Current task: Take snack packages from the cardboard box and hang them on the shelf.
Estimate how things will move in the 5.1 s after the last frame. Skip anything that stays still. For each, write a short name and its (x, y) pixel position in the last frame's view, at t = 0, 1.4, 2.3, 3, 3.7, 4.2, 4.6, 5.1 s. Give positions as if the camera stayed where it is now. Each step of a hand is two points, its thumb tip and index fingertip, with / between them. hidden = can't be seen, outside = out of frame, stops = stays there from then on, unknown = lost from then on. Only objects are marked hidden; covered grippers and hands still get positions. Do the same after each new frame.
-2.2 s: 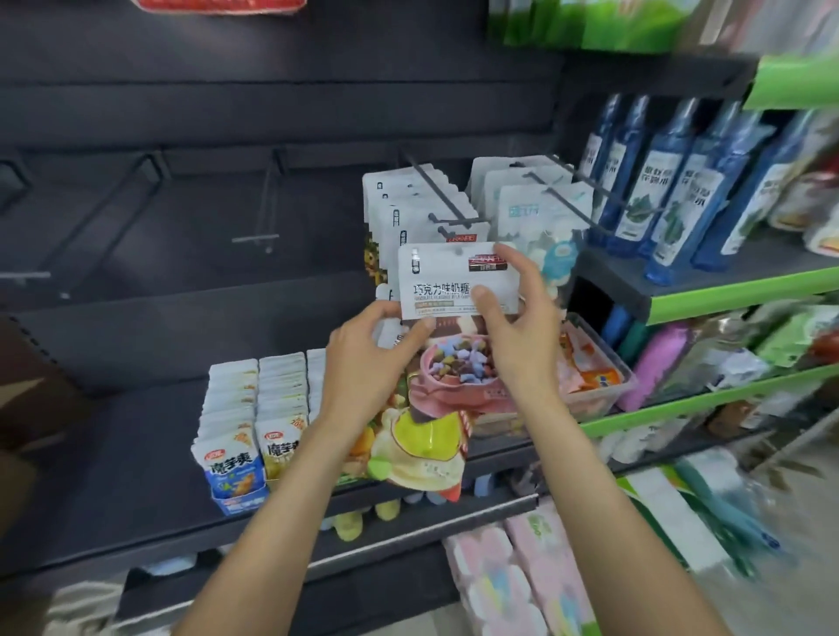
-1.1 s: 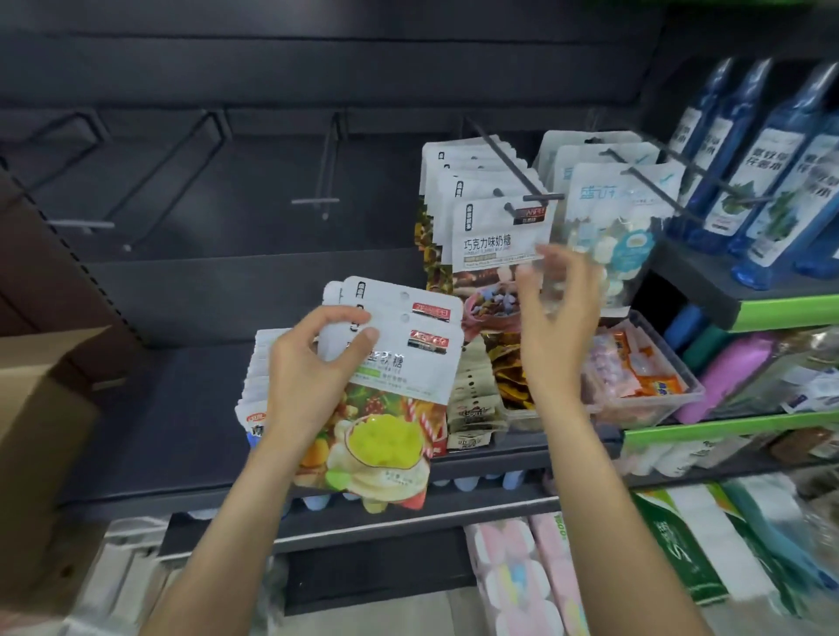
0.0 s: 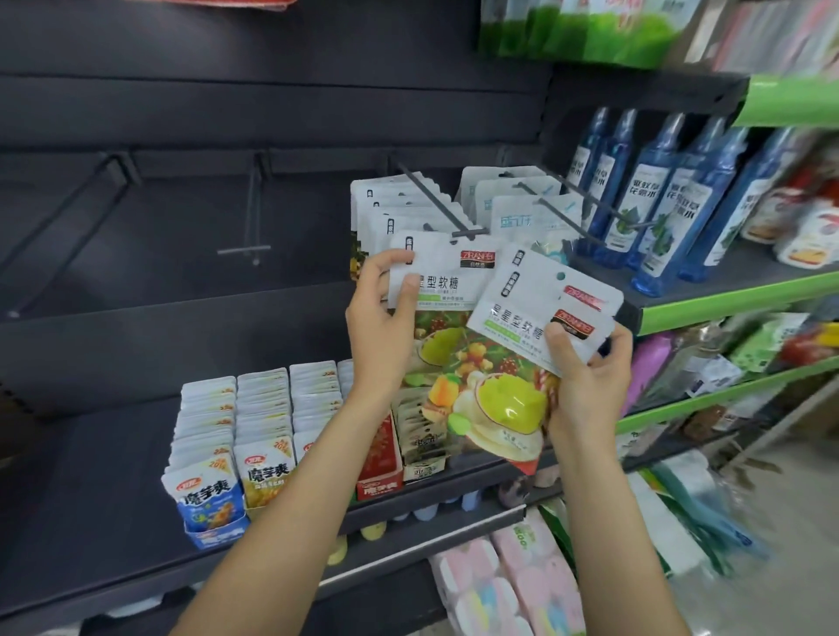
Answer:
white and green star gummy pouch: (527, 357) (495, 385) (506, 368) (519, 364) (464, 325) (456, 317) (461, 328) (452, 316)
white and green star gummy pouch: (439, 315) (438, 271) hidden hidden hidden hidden hidden hidden
white and blue coconut gummy pouch: (587, 296) (464, 297) (437, 314) (444, 313) hidden hidden hidden hidden
left hand: (413, 270)/(417, 249) (444, 312)/(454, 297) (407, 266)/(408, 278) (415, 262)/(417, 272) (389, 280)/(397, 286) (391, 275)/(395, 278) stops
right hand: (547, 326)/(580, 320) (523, 340)/(530, 316) (534, 330)/(544, 316) (548, 326)/(557, 311) (471, 260)/(501, 222) (464, 260)/(474, 240) (467, 259)/(473, 241) (454, 260)/(459, 242)

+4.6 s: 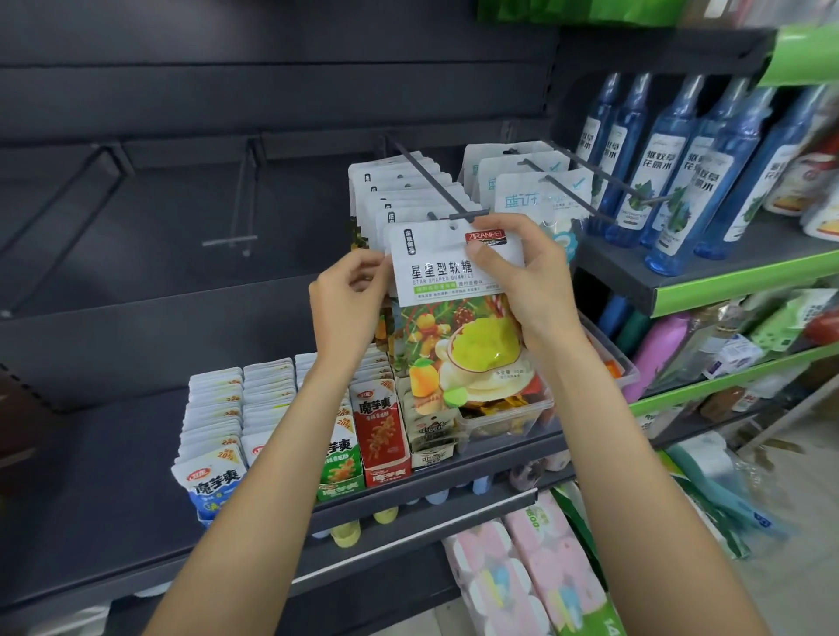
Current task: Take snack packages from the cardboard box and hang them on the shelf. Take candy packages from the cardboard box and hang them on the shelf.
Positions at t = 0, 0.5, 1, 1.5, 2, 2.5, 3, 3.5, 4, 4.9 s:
white and green star gummy pouch: (461, 315) (453, 303) (445, 300) (445, 300) hidden hidden hidden hidden hidden hidden
left hand: (387, 260)/(394, 261) (388, 264)/(393, 261) (353, 280)/(362, 269) (176, 545)/(191, 527) outside outside outside outside outside outside
right hand: (467, 243)/(472, 223) (454, 243)/(459, 225) (473, 262)/(481, 245) (204, 521)/(201, 517) outside outside outside outside outside outside

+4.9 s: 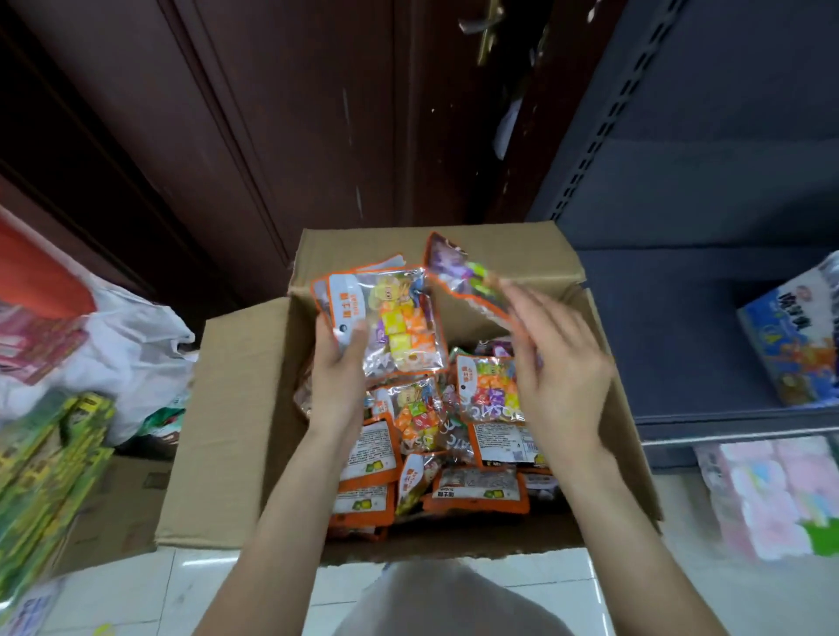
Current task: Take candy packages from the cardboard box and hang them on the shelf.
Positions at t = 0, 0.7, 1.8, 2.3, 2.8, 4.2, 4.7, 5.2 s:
orange-edged clear candy packet: (467, 278) (556, 329) outside outside outside outside stops
orange-edged clear candy packet: hidden (464, 320) outside outside outside outside hidden outside
orange-edged clear candy packet: (387, 324) (397, 286) (712, 341) (741, 346) (833, 362) (810, 400) (782, 414) (821, 467)
orange-edged clear candy packet: hidden hidden (690, 364) (719, 358) (794, 386) (806, 290) outside outside
left hand: (364, 315)/(351, 289) (457, 337)/(456, 311) (730, 435)/(702, 398) (721, 438)/(729, 418) outside/(716, 411) (788, 348)/(783, 317) (817, 364)/(770, 381) outside
right hand: (515, 321)/(506, 281) (506, 378)/(485, 328) outside outside outside outside outside outside

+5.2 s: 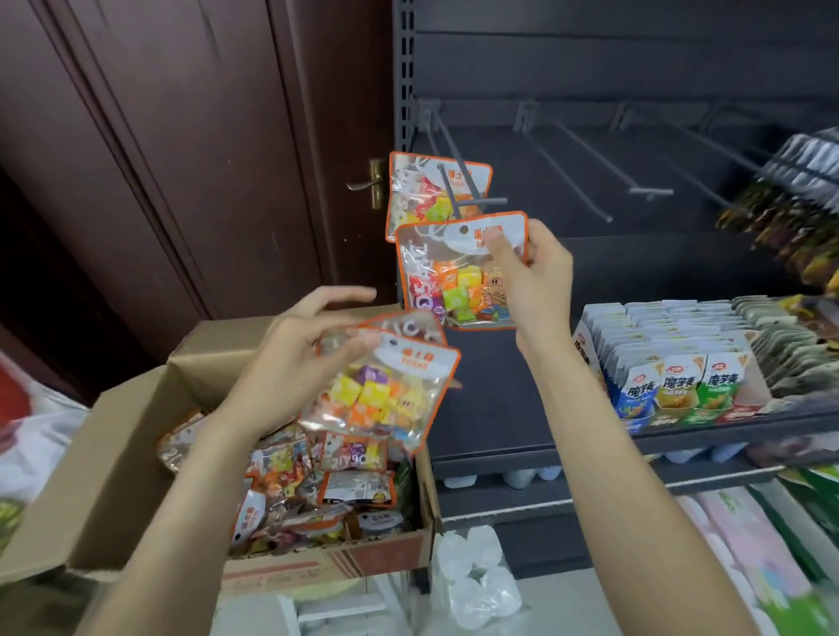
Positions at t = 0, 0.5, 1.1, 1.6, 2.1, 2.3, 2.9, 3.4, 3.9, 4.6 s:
orange-edged clear candy packet: (461, 271) (466, 244) (437, 189) (443, 190) (443, 190) (443, 190) (443, 190) hidden hidden hidden
orange-edged clear candy packet: (383, 388) (419, 326) (390, 277) (385, 321) (443, 302) (462, 279) (455, 264) (441, 199) (434, 175) hidden
orange-edged clear candy packet: (406, 325) (437, 259) (400, 219) (473, 291) (550, 333) (551, 337) (618, 354) (467, 284) (457, 261) (436, 200)
left hand: (381, 337)/(391, 334) (407, 271)/(414, 284) (374, 233)/(382, 243) (357, 279)/(373, 263) (428, 238)/(436, 236) (454, 211)/(447, 232) (445, 209)/(441, 219) (430, 155)/(408, 162) (429, 237)/(402, 191) (396, 207)/(387, 179)
right hand: (491, 228)/(491, 242) (489, 222)/(513, 208) (463, 191)/(485, 156) (506, 287)/(502, 287) (588, 297)/(586, 307) (599, 297)/(592, 308) (686, 300)/(680, 328) (501, 221)/(503, 234) (490, 217)/(483, 220) (459, 220)/(478, 209)

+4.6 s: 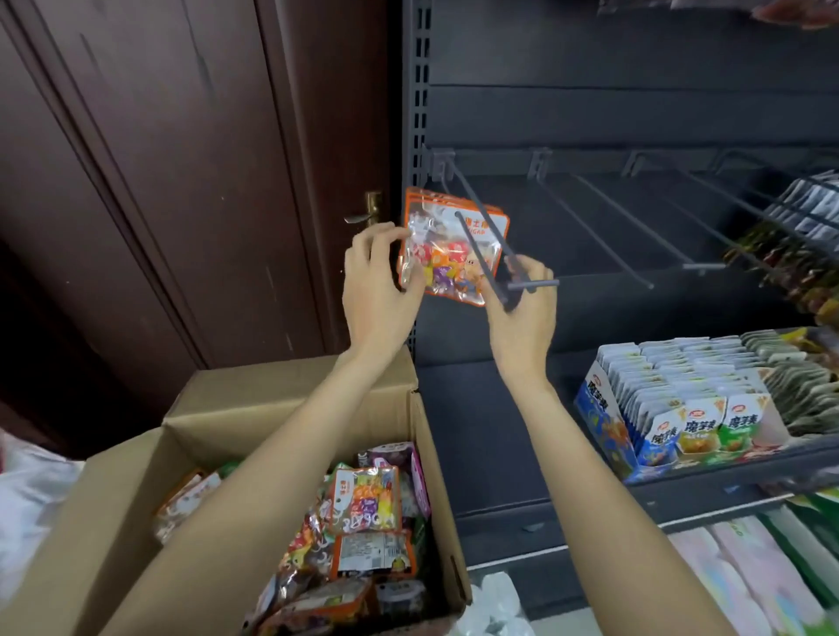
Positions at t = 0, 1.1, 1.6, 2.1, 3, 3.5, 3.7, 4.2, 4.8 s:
orange-edged clear candy packet: hidden hidden hidden hidden (161, 402) (212, 443) (332, 496) outside (581, 421)
orange-edged clear candy packet: hidden (361, 496) (373, 518) (367, 568) (297, 424) (289, 402) (306, 416) (463, 529) (431, 443)
orange-edged clear candy packet: hidden (287, 531) (299, 525) (304, 519) (238, 433) (222, 386) (243, 387) (525, 557) hidden
left hand: (418, 265)/(408, 236) (281, 524)/(281, 475) (289, 561)/(299, 490) (301, 529)/(318, 473) (241, 406)/(262, 405) (257, 402)/(249, 380) (282, 412)/(264, 384) (477, 479)/(457, 427) (439, 404)/(443, 318)
right hand: (484, 277)/(502, 265) (340, 498)/(354, 456) (335, 525)/(373, 476) (347, 544)/(387, 511) (300, 459)/(295, 450) (384, 435)/(374, 419) (449, 435)/(474, 417) (566, 394)/(619, 346) (519, 306)/(521, 279)

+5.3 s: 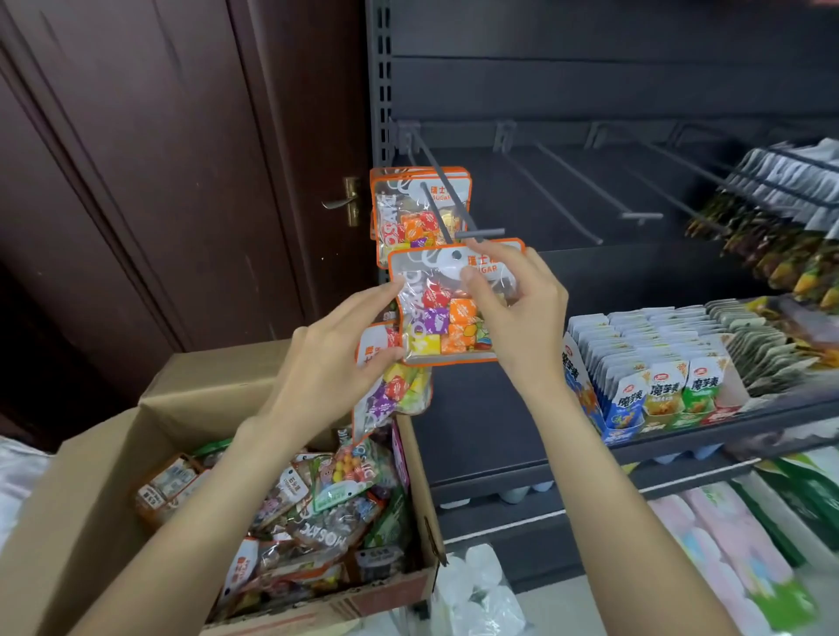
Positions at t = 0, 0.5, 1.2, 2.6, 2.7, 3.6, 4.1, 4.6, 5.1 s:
orange-edged clear candy packet: (454, 302) (419, 219) (433, 204) (433, 204) (433, 204) hidden hidden hidden hidden
orange-edged clear candy packet: (391, 383) (354, 324) (438, 354) (444, 269) (436, 249) (443, 232) (443, 232) (443, 232) hidden
orange-edged clear candy packet: hidden hidden (391, 388) (405, 353) (387, 341) (488, 326) (463, 303) (457, 304) (434, 233)
left hand: (402, 346)/(393, 274) (362, 296)/(367, 238) (417, 340)/(418, 302) (398, 259)/(393, 265) (389, 261)/(386, 263) (422, 291)/(413, 270) (425, 274)/(402, 244) (445, 284)/(418, 245) (422, 243)/(402, 189)
right hand: (471, 263)/(473, 241) (442, 203)/(432, 187) (429, 357)/(459, 325) (451, 266)/(466, 238) (445, 246)/(458, 230) (522, 333)/(535, 320) (493, 315)/(528, 285) (486, 317)/(508, 279) (449, 270)/(464, 234)

